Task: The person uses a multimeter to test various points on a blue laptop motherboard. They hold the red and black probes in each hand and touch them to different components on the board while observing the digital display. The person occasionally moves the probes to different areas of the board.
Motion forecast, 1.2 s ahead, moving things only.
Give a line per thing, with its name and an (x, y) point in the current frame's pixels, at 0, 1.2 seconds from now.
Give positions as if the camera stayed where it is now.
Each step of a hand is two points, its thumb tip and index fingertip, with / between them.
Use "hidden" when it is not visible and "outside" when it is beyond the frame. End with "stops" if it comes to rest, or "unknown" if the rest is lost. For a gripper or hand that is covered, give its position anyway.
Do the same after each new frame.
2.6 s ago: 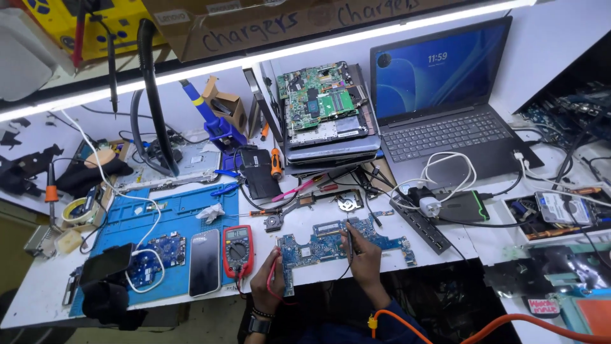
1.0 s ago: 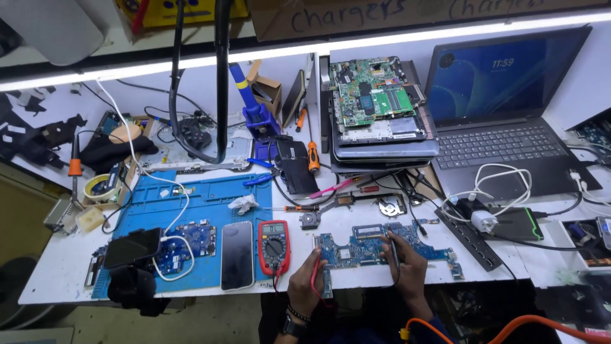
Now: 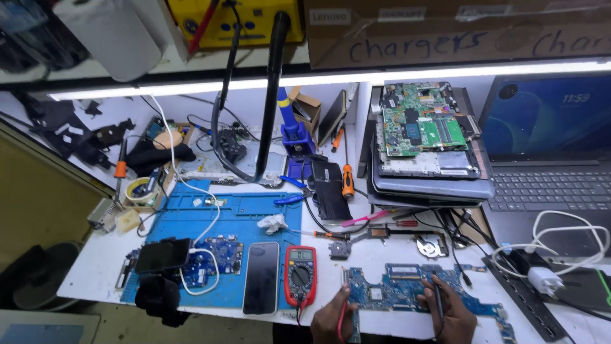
black multimeter probe: (438, 298) (434, 311)
left hand: (356, 301)/(348, 288) (350, 317)/(358, 303)
right hand: (426, 292)/(434, 275) (423, 301)/(429, 297)

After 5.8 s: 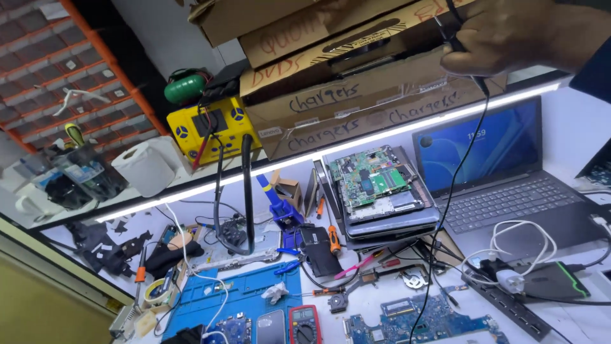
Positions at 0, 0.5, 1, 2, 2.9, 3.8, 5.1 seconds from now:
black multimeter probe: (456, 45) (475, 56) (437, 174) (446, 319) (427, 332) (413, 342) outside
right hand: (454, 23)/(465, 52) (463, 72)/(477, 71) (441, 205)/(426, 191) (438, 316)/(431, 298) (414, 334)/(423, 327) (399, 337)/(405, 332) outside

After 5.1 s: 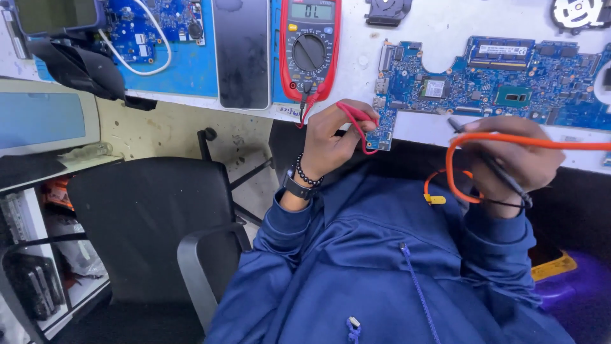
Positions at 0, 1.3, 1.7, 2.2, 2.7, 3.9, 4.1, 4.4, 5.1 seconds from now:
red multimeter probe: (358, 114) (381, 99) (353, 98) (363, 82) stops
black multimeter probe: (482, 154) (477, 92) (481, 87) (480, 83) (477, 84) (473, 90) stops
left hand: (372, 119)/(374, 123) (391, 97)/(400, 95) (359, 96)/(370, 92) (369, 84)/(377, 70) (369, 86)/(376, 74) (374, 84)/(376, 69) stops
right hand: (458, 135)/(463, 139) (446, 96)/(460, 85) (450, 92)/(453, 95) (463, 88)/(460, 85) (453, 90)/(454, 90) (441, 89)/(446, 98) stops

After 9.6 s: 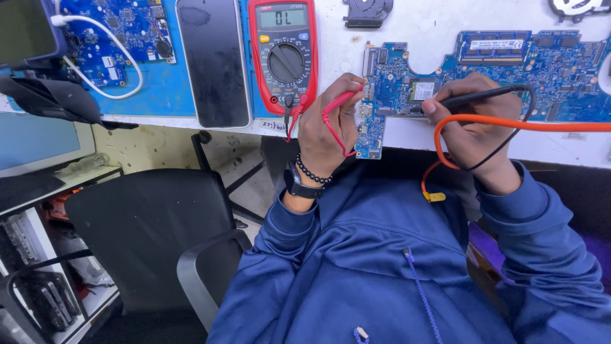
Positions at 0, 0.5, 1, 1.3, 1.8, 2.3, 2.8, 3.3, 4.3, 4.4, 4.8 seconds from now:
black multimeter probe: (464, 98) (464, 98) (461, 99) (461, 99) (461, 101) (460, 102) (462, 101) (462, 102) (460, 101) (461, 101) (479, 98)
right hand: (425, 97)/(436, 103) (425, 97)/(434, 104) (425, 98)/(434, 104) (424, 98)/(434, 104) (424, 99)/(433, 104) (423, 99)/(433, 106) (424, 99)/(436, 104) (424, 99)/(435, 103) (423, 100)/(435, 104) (422, 101)/(435, 103) (438, 93)/(447, 102)

